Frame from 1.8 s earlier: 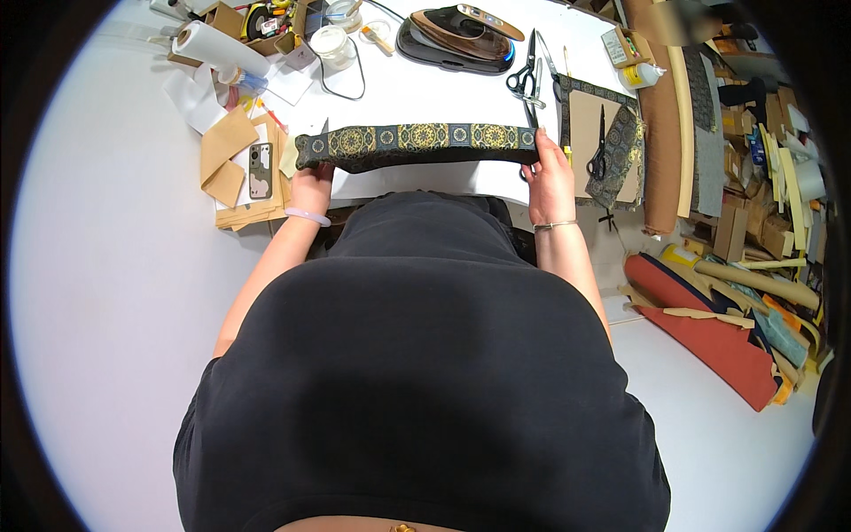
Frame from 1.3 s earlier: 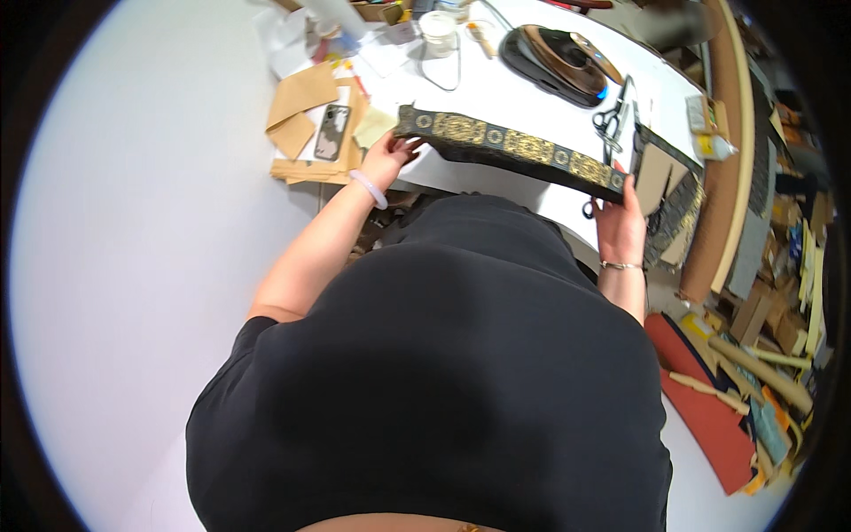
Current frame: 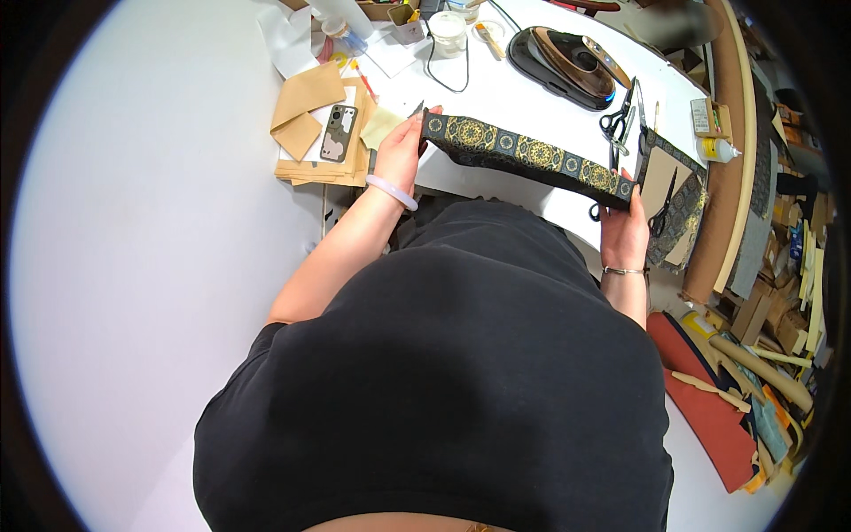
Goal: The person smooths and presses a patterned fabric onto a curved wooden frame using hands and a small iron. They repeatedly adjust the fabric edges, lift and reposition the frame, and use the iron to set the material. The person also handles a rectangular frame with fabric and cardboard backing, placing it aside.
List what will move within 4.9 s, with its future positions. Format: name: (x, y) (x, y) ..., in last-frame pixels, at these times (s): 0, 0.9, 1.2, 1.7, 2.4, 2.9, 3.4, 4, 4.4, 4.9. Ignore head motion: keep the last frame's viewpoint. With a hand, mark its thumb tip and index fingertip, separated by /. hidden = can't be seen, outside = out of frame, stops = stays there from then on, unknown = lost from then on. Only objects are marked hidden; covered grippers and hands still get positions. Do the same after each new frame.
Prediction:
cardboard box frame with black and gold patterned fabric: (528, 158) (525, 156) (524, 157) (522, 154) (520, 158) (514, 160) (503, 157) (486, 154) (493, 159) (517, 159)
left hand: (416, 115)/(436, 110) (401, 111)/(426, 104) (402, 109)/(426, 106) (411, 118)/(410, 111) (419, 111)/(421, 127) (418, 112)/(416, 112) (442, 131)/(427, 122) (449, 141)/(433, 129) (452, 148)/(437, 130) (451, 144)/(435, 110)
right hand: (639, 188)/(623, 170) (634, 186)/(617, 167) (636, 186)/(619, 168) (629, 183)/(624, 176) (629, 187)/(622, 185) (630, 190)/(622, 188) (590, 132)/(596, 120) (462, 120)/(476, 129) (483, 111)/(488, 132) (510, 139)/(514, 149)

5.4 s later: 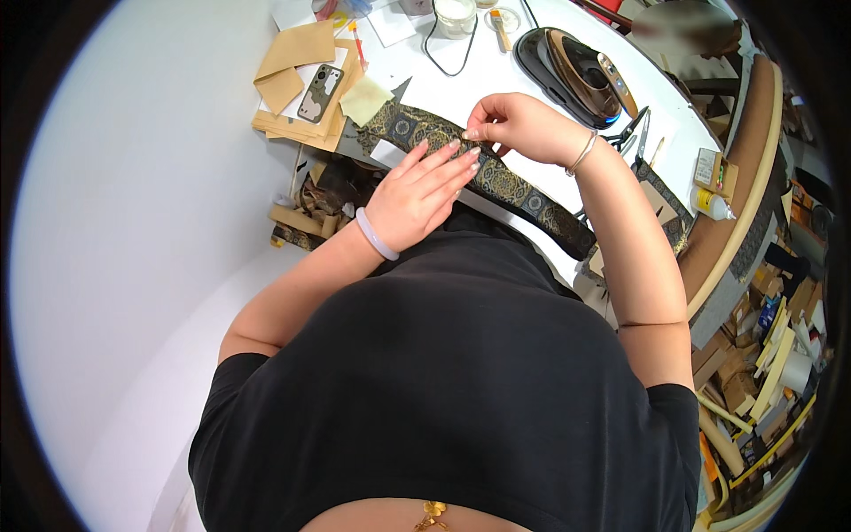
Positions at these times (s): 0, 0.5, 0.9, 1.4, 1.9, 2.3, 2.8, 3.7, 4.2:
cardboard box frame with black and gold patterned fabric: (489, 178) (489, 178) (493, 180) (494, 177) (503, 183) (506, 187) (509, 188) (490, 178) (503, 159)
left hand: (449, 198)/(474, 170) (446, 193)/(472, 167) (450, 201)/(476, 173) (473, 218)/(499, 188) (490, 230)/(521, 206) (489, 228)/(520, 208) (485, 225)/(517, 206) (340, 113)/(364, 108) (381, 112)/(398, 103)
right hand: (468, 134)/(472, 137) (487, 153)/(494, 161) (490, 154)/(497, 156) (518, 173)/(520, 173) (548, 198)/(551, 199) (571, 211)/(574, 221) (600, 215)/(595, 207) (569, 223)/(567, 226) (596, 208)/(591, 209)

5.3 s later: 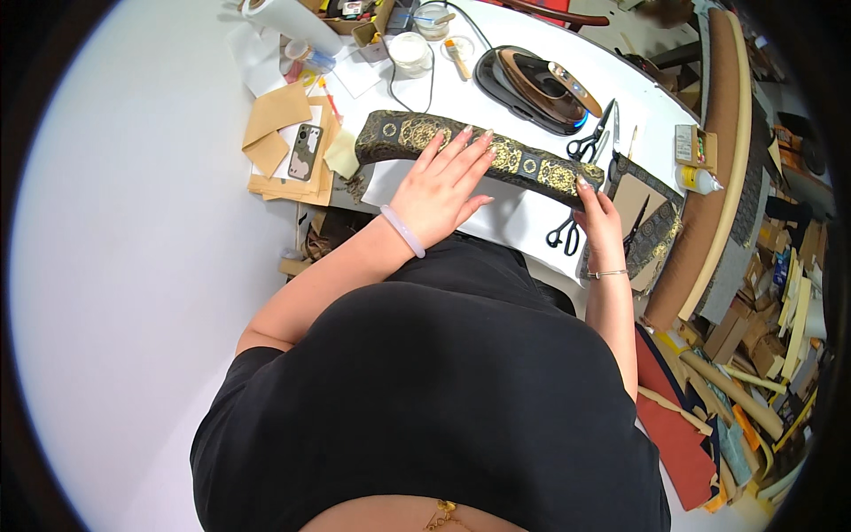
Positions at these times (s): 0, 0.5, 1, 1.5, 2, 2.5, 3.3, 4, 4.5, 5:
cardboard box frame with black and gold patterned fabric: (487, 157) (485, 149) (469, 141) (474, 138) (457, 129) (436, 139) (491, 149) (442, 132) (494, 148) (431, 126)
brown cordless iron: (548, 86) (547, 85) (557, 64) (551, 153) (527, 170) (434, 134) (561, 186) (470, 159) (538, 172) (457, 155)
left hand: (482, 201)/(492, 153) (463, 184)/(471, 139) (436, 173)/(440, 132) (425, 168)/(438, 132) (405, 167)/(390, 101) (429, 147)/(440, 135) (428, 140)/(435, 131) (425, 131)/(433, 120) (425, 135)/(432, 123) (421, 129)/(429, 120)
right hand: (579, 182)/(581, 191) (554, 91)/(572, 71) (557, 52)/(571, 35) (565, 107)/(594, 83) (538, 115)/(570, 102) (436, 80)/(467, 71) (584, 126)/(617, 131) (483, 98)/(514, 95) (554, 109)/(589, 108) (474, 88)/(502, 85)

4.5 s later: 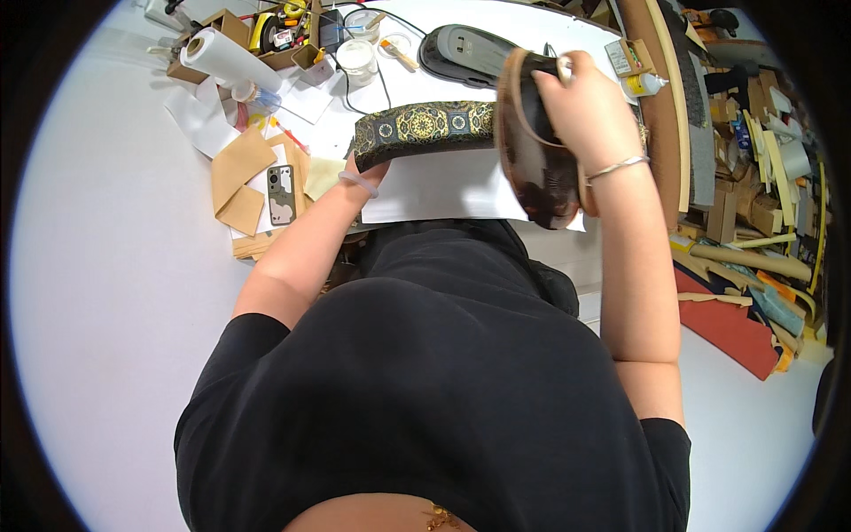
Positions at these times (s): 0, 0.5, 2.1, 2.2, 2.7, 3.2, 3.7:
cardboard box frame with black and gold patterned fabric: (476, 126) (407, 128) (390, 192) (394, 177) (503, 173) (500, 120) (475, 138)
brown cordless iron: (540, 136) (464, 145) (474, 53) (481, 50) stops
left hand: (395, 139)/(397, 126) (389, 135)/(392, 124) (333, 262)/(332, 264) (332, 251)/(337, 255) (336, 185)/(331, 190) (355, 139)/(371, 157) (374, 137)/(379, 158)
right hand: (541, 74)/(565, 63) (467, 75)/(486, 65) (482, 46)/(481, 28) (476, 49)/(473, 36) (529, 110)/(509, 99) (540, 126)/(527, 153) (586, 224)/(572, 223)

